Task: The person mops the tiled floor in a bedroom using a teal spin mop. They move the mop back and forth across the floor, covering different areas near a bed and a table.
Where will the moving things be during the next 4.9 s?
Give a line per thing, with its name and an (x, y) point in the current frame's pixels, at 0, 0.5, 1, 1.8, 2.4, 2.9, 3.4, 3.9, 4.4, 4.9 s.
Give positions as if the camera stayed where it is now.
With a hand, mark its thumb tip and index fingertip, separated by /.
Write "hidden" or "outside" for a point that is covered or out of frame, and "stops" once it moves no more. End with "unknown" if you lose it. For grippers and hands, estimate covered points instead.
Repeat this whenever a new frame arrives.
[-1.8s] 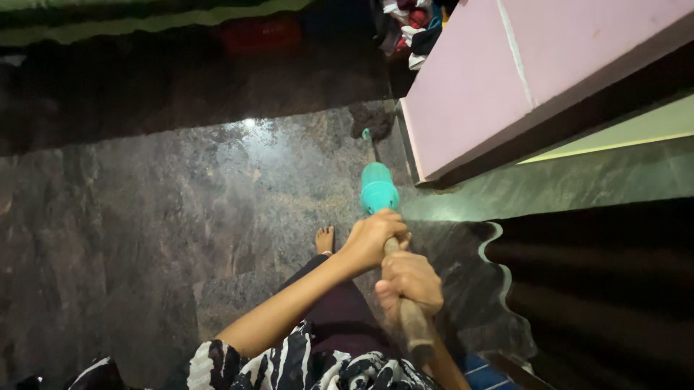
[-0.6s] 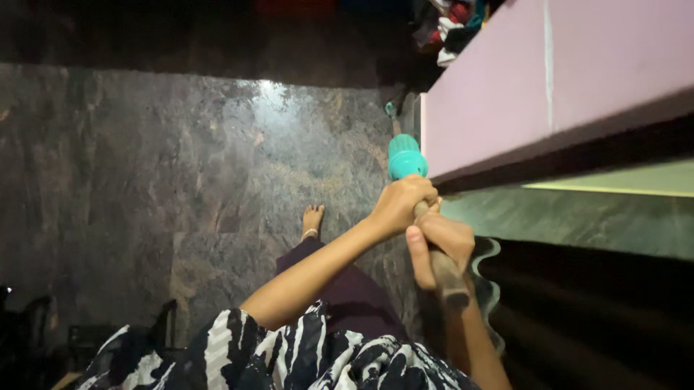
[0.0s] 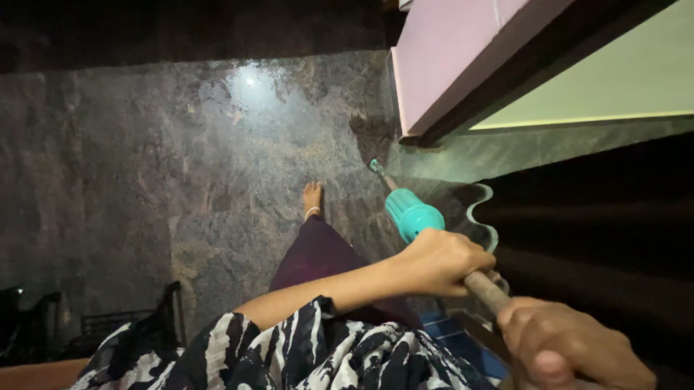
teal mop with wooden handle: (414, 216) (419, 174) (401, 99) (389, 179) (393, 191) (400, 125) (391, 82) (400, 162) (385, 187) (335, 126)
left hand: (478, 290)/(480, 274) (487, 242)/(494, 228) (456, 146)/(444, 147) (455, 263)/(464, 247) (466, 262)/(463, 253) (463, 181)/(462, 172) (449, 143)/(443, 137) (488, 226)/(483, 216) (470, 239)/(464, 229) (407, 176)/(405, 170)
right hand: (544, 357)/(545, 375) (628, 330)/(585, 298) (478, 162)/(467, 190) (514, 286)/(505, 309) (536, 308)/(530, 324) (547, 205)/(516, 204) (494, 136)/(477, 159) (609, 230)/(579, 261) (606, 287)/(565, 286) (486, 189)/(465, 196)

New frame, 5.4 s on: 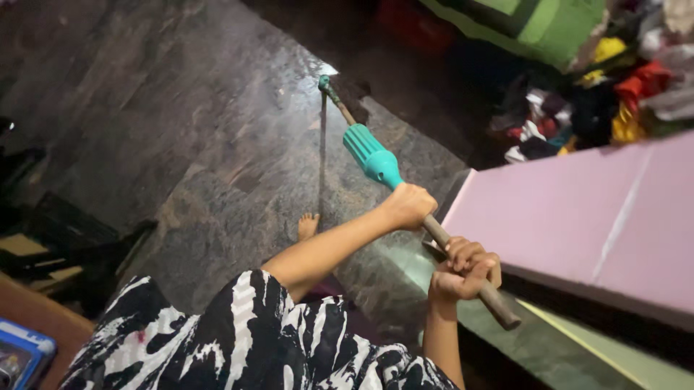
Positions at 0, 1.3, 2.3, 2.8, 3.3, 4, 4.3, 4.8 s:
teal mop with wooden handle: (372, 155) (485, 333) (354, 176) (277, 164) (377, 259) (426, 273) (368, 244) (266, 229)
left hand: (424, 222)/(420, 215) (565, 372)/(562, 368) (429, 197)/(428, 193) (355, 167)/(348, 167) (462, 228)/(457, 227) (520, 229)/(507, 235) (462, 206)/(457, 206) (361, 179)/(357, 178)
right hand: (495, 265)/(470, 269) outside (525, 247)/(512, 259) (400, 213)/(404, 221) (600, 349)/(585, 334) outside/(669, 308) (637, 245)/(587, 247) (444, 202)/(449, 216)

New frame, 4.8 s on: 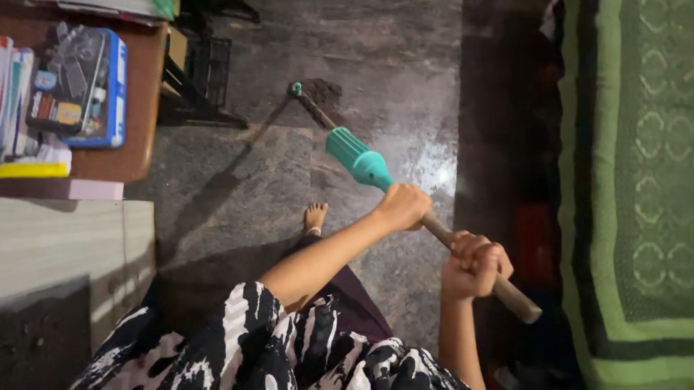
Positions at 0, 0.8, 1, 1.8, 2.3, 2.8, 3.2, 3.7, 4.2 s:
teal mop with wooden handle: (359, 158) (350, 166) (382, 185) (368, 183) (324, 142) (275, 121) (320, 155) (377, 214) (340, 181)
left hand: (419, 216)/(418, 212) (427, 203)/(423, 203) (470, 231)/(464, 223) (462, 202)/(457, 198) (421, 152)/(414, 149) (362, 123)/(359, 124) (405, 171)/(403, 168) (478, 231)/(462, 234) (415, 198)/(401, 205)
right hand: (495, 250)/(477, 269) (509, 236)/(497, 253) (584, 266)/(568, 286) (597, 220)/(570, 239) (535, 137)/(510, 161) (420, 108)/(418, 136) (480, 179)/(477, 203) (588, 286)/(572, 304) (473, 262)/(462, 272)

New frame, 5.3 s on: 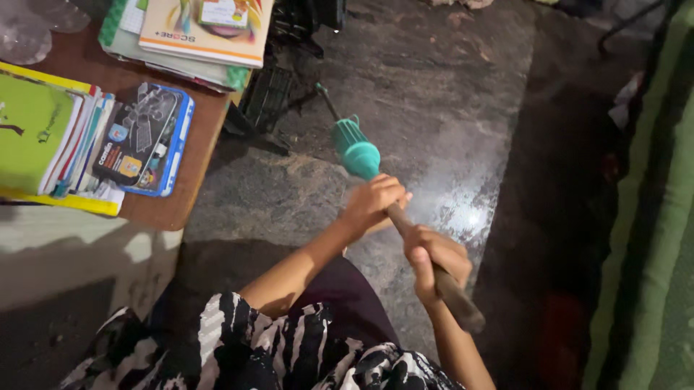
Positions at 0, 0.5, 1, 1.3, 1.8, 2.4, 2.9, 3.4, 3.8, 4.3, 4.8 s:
teal mop with wooden handle: (357, 152) (323, 332) (352, 255) (383, 167) (399, 83) (402, 216) (393, 270) (395, 193) (392, 114) (391, 99) (397, 235)
left hand: (410, 199)/(398, 203) (378, 377)/(360, 371) (403, 301)/(387, 296) (427, 215)/(417, 216) (444, 133)/(440, 133) (456, 274)/(450, 272) (452, 329)/(443, 327) (440, 247)/(437, 246) (442, 166)/(437, 167) (436, 150)/(431, 151) (444, 289)/(439, 288)
right hand: (416, 244)/(415, 261) outside outside (442, 267)/(440, 279) (476, 138)/(466, 162) (515, 361)/(497, 368) outside (486, 312)/(469, 318) (499, 189)/(485, 207) (489, 167)/(475, 187) (478, 388)/outside

